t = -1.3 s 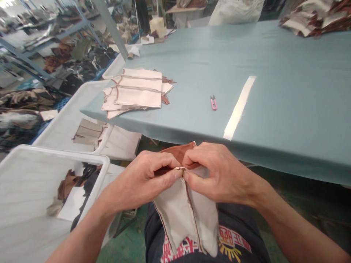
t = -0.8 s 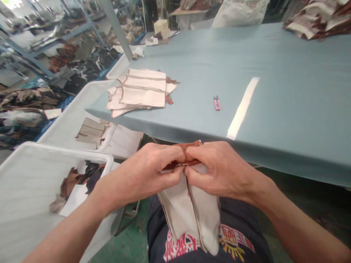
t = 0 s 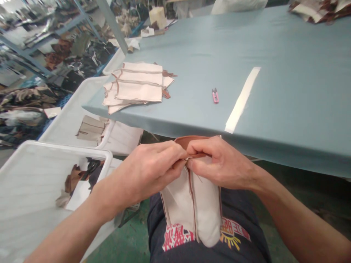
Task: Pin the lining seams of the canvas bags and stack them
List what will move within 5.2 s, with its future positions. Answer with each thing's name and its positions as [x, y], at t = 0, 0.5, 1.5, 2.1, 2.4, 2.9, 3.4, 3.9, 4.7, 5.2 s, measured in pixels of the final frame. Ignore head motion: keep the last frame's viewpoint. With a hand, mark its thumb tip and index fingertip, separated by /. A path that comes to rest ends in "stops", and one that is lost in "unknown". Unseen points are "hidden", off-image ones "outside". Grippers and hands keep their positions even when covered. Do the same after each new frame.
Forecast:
cream canvas bag with brown lining: [191, 196] [194, 190] [178, 198] [171, 194] [178, 200] [186, 195] [197, 188] [197, 190] [190, 192] [190, 197]
left hand: [178, 161]/[181, 168] [180, 169]/[197, 160] [181, 167]/[164, 169] [153, 158]/[140, 169] [161, 168]/[162, 165] [183, 169]/[184, 176] [195, 161]/[194, 173] [196, 165]/[190, 172] [185, 164]/[180, 172] [187, 170]/[178, 175]
right hand: [193, 162]/[199, 168] [195, 158]/[200, 166] [192, 161]/[197, 169] [191, 182]/[209, 182] [181, 191]/[201, 189] [194, 166]/[200, 168] [206, 165]/[208, 163] [204, 162]/[206, 163] [197, 164]/[196, 166] [183, 169]/[195, 171]

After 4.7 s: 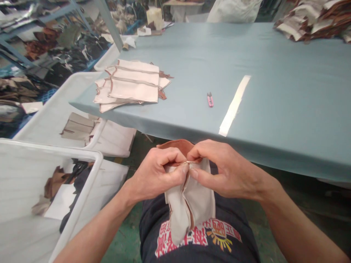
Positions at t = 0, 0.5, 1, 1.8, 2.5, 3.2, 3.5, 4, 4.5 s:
cream canvas bag with brown lining: [188, 196] [189, 201] [191, 199] [188, 195] [190, 198] [206, 201] [204, 204] [195, 206] [195, 208]
left hand: [183, 167]/[178, 176] [187, 174]/[176, 178] [171, 164]/[172, 171] [168, 165]/[168, 171] [173, 163]/[173, 173] [182, 169]/[190, 172] [182, 175]/[185, 174] [186, 170]/[174, 175] [204, 192]/[181, 189]
right hand: [194, 167]/[194, 169] [181, 172]/[193, 174] [188, 162]/[202, 168] [182, 168]/[193, 170] [191, 169]/[191, 173] [197, 171]/[203, 176] [200, 176]/[205, 183] [197, 174]/[196, 184] [198, 180]/[203, 191]

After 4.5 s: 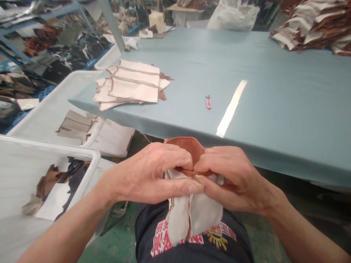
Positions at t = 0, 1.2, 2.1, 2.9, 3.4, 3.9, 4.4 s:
cream canvas bag with brown lining: [192, 202] [194, 193] [186, 190] [188, 193] [185, 191] [184, 194] [173, 190]
left hand: [201, 187]/[179, 184] [188, 182]/[153, 189] [181, 161]/[183, 169] [191, 158]/[183, 173] [189, 154]/[176, 172] [188, 165]/[181, 176] [176, 155]/[167, 171]
right hand: [195, 176]/[200, 187] [200, 168]/[212, 167] [188, 166]/[203, 167] [190, 166]/[205, 168] [191, 161]/[199, 166] [186, 163]/[195, 169] [171, 153]/[175, 150]

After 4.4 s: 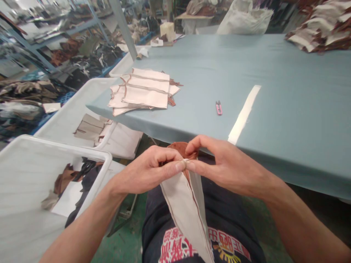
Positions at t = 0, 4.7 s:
cream canvas bag with brown lining: [185, 201] [172, 168]
left hand: [188, 165]/[179, 180] [166, 159]/[168, 173]
right hand: [183, 162]/[187, 159] [201, 172]/[197, 173]

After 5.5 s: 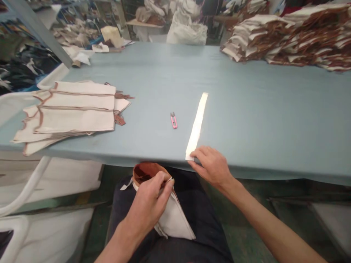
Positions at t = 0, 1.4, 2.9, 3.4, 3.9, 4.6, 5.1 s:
cream canvas bag with brown lining: [169, 208] [159, 176] [184, 186] [177, 215] [145, 259] outside outside
white tape strip: [197, 126] [207, 115] [265, 41] [226, 107] [175, 233] [159, 212] [148, 261]
left hand: [171, 181]/[171, 188] [181, 168]/[190, 161] [192, 146]/[193, 138] [192, 180]/[191, 194] outside/[214, 237] [163, 221]/[178, 221] [181, 252]/outside
right hand: [190, 159]/[192, 159] [213, 98]/[214, 101] outside/[276, 38] [236, 84]/[233, 106] [206, 222]/[199, 216] [202, 208]/[198, 208] [156, 242]/[154, 250]

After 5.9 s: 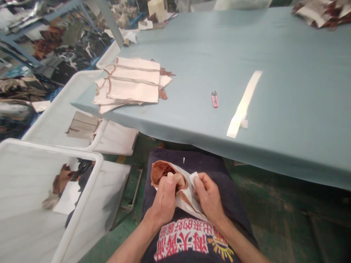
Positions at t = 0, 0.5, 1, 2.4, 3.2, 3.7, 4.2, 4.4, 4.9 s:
cream canvas bag with brown lining: [182, 193] [177, 200] [189, 188] [187, 186] [189, 181] [191, 183] [190, 182] [191, 183] [190, 178]
white tape strip: [194, 180] [185, 188] [220, 179] [196, 177] [198, 172] [200, 171] [199, 170] [198, 170] [200, 172]
left hand: [172, 175]/[179, 195] [171, 200]/[168, 212] [184, 178]/[189, 190] [191, 170]/[178, 190] [192, 172]/[196, 180] [192, 173]/[199, 179] [192, 171]/[198, 176] [198, 176]/[198, 174] [194, 175]/[200, 179]
right hand: [195, 176]/[195, 186] [185, 184]/[189, 195] [219, 175]/[218, 186] [201, 176]/[203, 183] [200, 170]/[202, 178] [202, 170]/[203, 175] [202, 170]/[202, 175] [201, 169]/[201, 174] [201, 172]/[205, 180]

